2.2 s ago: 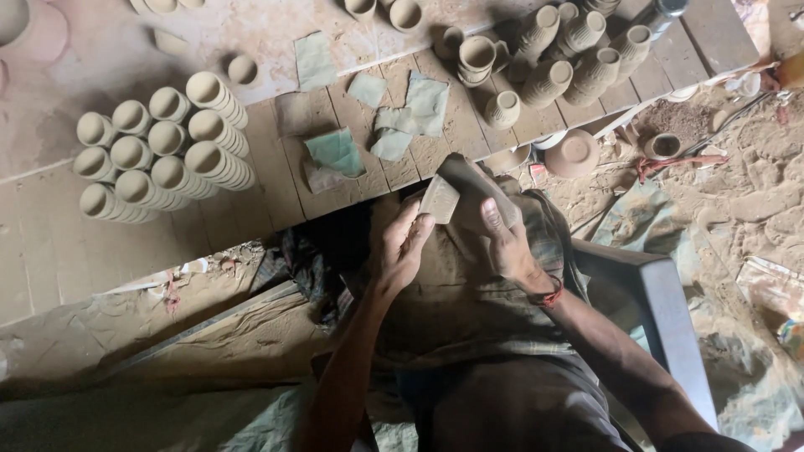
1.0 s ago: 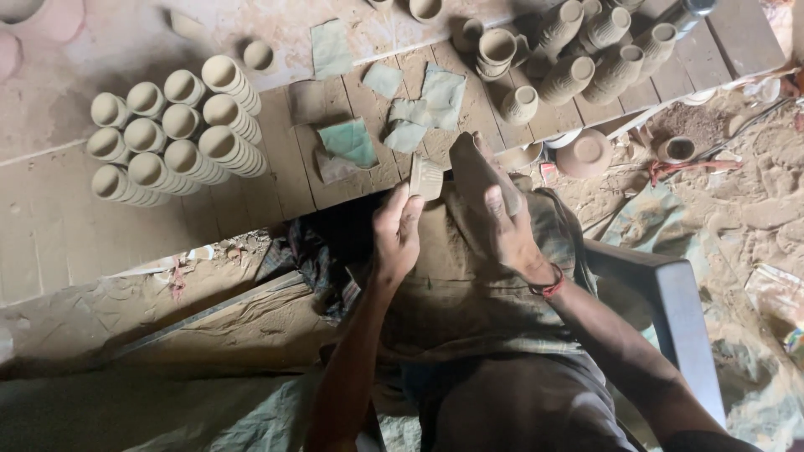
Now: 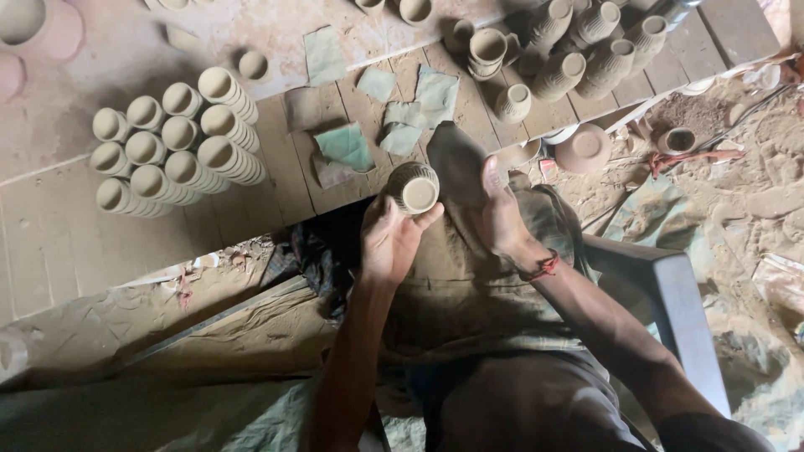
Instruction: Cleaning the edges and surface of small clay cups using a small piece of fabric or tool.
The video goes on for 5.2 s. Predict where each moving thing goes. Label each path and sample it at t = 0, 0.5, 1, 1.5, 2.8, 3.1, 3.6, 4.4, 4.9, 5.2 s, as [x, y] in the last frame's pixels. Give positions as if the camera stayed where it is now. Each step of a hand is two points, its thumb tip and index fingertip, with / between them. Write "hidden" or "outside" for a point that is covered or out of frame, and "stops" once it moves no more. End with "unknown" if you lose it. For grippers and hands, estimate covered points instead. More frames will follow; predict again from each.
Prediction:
small ribbed clay cup: [415, 190] [451, 205] [440, 187] [427, 172] [441, 192] [427, 194] [416, 189] [415, 188] hidden hidden
rounded grey sanding pad: [460, 163] [451, 170] [452, 183] [454, 193] [463, 180] [460, 188] [453, 185] [433, 145] [446, 136] [421, 160]
left hand: [388, 202]/[406, 183] [458, 222]/[454, 219] [440, 199]/[444, 193] [439, 192]/[440, 185] [443, 216]/[441, 207] [430, 207]/[425, 190] [406, 201]/[419, 190] [408, 197]/[427, 195] [393, 197]/[397, 218] [423, 214]/[421, 182]
right hand: [493, 159]/[463, 150] [492, 169]/[450, 164] [483, 174]/[443, 168] [482, 174]/[441, 158] [495, 181]/[449, 157] [486, 206]/[448, 163] [453, 248]/[445, 186] [420, 179]/[417, 123] [425, 200]/[419, 140] [389, 218]/[381, 161]

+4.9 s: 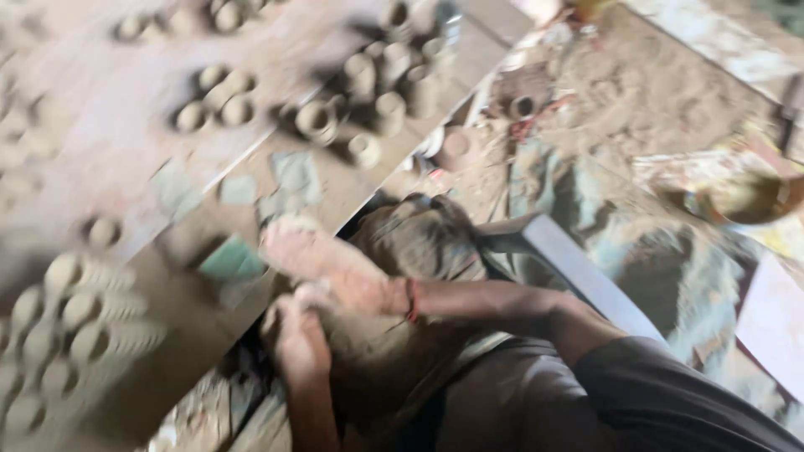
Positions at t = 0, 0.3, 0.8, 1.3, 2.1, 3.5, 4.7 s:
small ribbed clay cup: hidden hidden hidden [320, 292] [305, 280] hidden [292, 287]
rounded grey sanding pad: [289, 239] [284, 265] [300, 243] [318, 255] [336, 266] [291, 261] [353, 252]
left hand: [294, 300]/[308, 315] [323, 303]/[308, 276] [293, 301]/[311, 300] [294, 306]/[311, 286] [313, 299]/[312, 288] [303, 288]/[312, 271] [269, 305]/[281, 283]
right hand: [297, 302]/[268, 253] [279, 331]/[246, 286] [301, 314]/[268, 258] [334, 248]/[308, 251] [352, 281]/[325, 241] [301, 319]/[272, 266] [369, 235]/[347, 241]

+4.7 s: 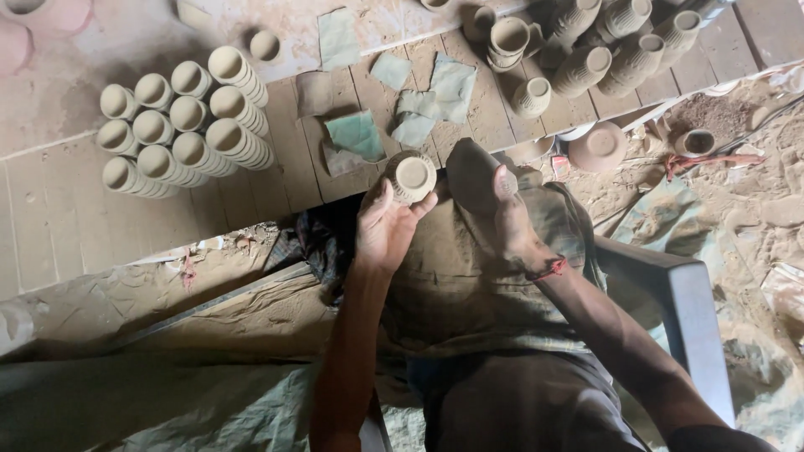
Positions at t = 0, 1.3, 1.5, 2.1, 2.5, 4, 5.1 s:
small ribbed clay cup: [412, 177] [434, 173] [435, 179] [438, 187] [433, 196] [431, 190] [445, 197]
left hand: [383, 182]/[403, 168] [425, 196]/[430, 179] [424, 199]/[430, 178] [446, 207]/[414, 166] [444, 208]/[412, 180] [447, 206]/[405, 175] [463, 210]/[437, 185]
right hand: [504, 168]/[472, 161] [511, 147]/[472, 141] [520, 151]/[487, 143] [525, 155]/[486, 146] [527, 159]/[490, 147] [520, 165]/[480, 152] [487, 194]/[445, 168]

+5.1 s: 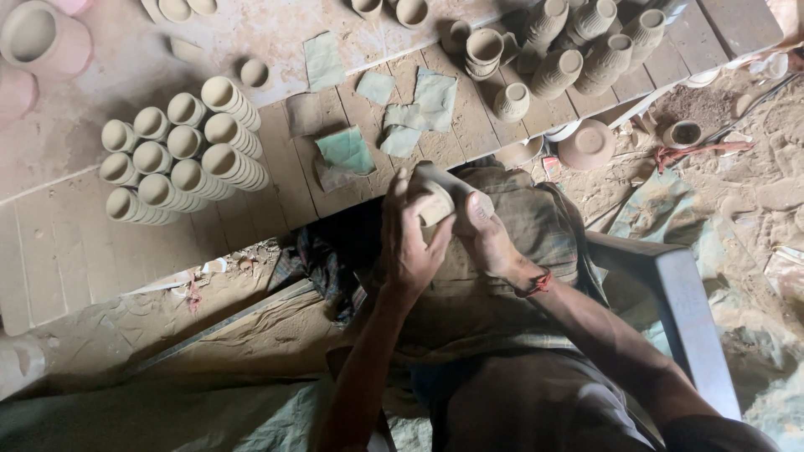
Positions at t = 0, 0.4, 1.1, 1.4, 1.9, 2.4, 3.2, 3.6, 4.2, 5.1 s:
small ribbed clay cup: [432, 203] [433, 207] [427, 191] [418, 183] [416, 190] [408, 189] [402, 183] [399, 186] [403, 180] [423, 191]
rounded grey sanding pad: [452, 191] [455, 187] [466, 180] [448, 194] [442, 181] [433, 183] [434, 196] [437, 195] [441, 188] [463, 174]
left hand: [451, 215]/[423, 192] [457, 221]/[415, 187] [423, 210]/[422, 196] [418, 207]/[415, 191] [424, 220]/[429, 200] [425, 212]/[426, 195] [409, 205]/[405, 188] [415, 212]/[417, 191] [419, 210]/[419, 188] [412, 208]/[410, 192]
right hand: [471, 197]/[431, 176] [482, 185]/[448, 175] [487, 184]/[457, 169] [461, 228]/[450, 171] [439, 208]/[431, 155] [442, 200]/[429, 155] [432, 246]/[422, 184] [433, 218]/[425, 168] [443, 204]/[437, 179] [481, 178]/[466, 162]

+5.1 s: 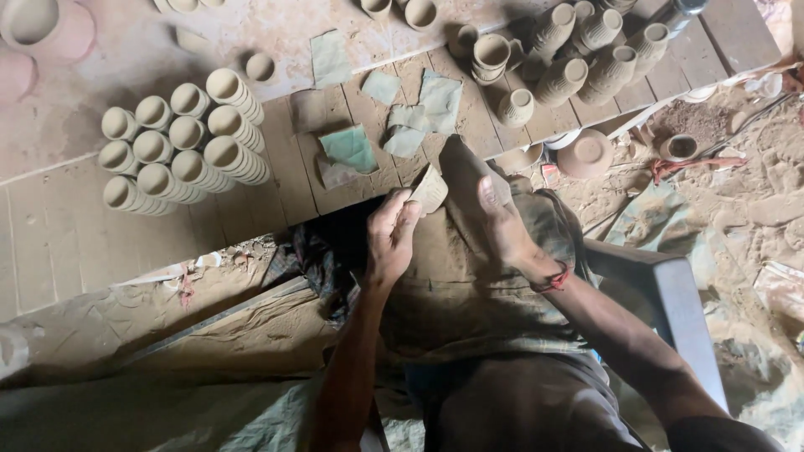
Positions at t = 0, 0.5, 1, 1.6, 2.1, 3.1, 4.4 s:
small ribbed clay cup: [428, 191] [431, 194] [423, 193] [447, 198] [423, 189] [449, 200] [402, 184]
rounded grey sanding pad: [469, 176] [457, 179] [452, 190] [463, 166] [453, 199] [456, 170] [479, 166]
left hand: [417, 207]/[415, 192] [435, 215]/[439, 201] [428, 217]/[431, 198] [446, 226]/[452, 210] [420, 205]/[417, 190] [445, 223]/[451, 204] [403, 194]/[405, 181]
right hand: [486, 181]/[471, 165] [454, 208]/[444, 154] [457, 203]/[446, 165] [485, 159]/[447, 141] [462, 226]/[449, 170] [467, 183]/[446, 164] [505, 168]/[486, 155]

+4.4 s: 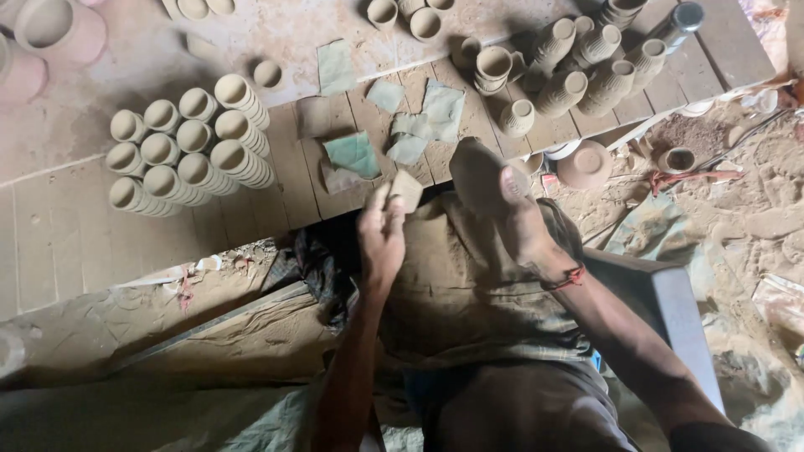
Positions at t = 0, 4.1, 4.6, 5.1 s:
rounded grey sanding pad: [480, 176] [445, 209] [440, 211] [438, 208]
left hand: [405, 202]/[407, 189] [414, 206]/[416, 214] [409, 210]/[411, 216] [404, 209]/[407, 214]
right hand: [505, 178]/[486, 165] [636, 370]/[642, 379] unknown

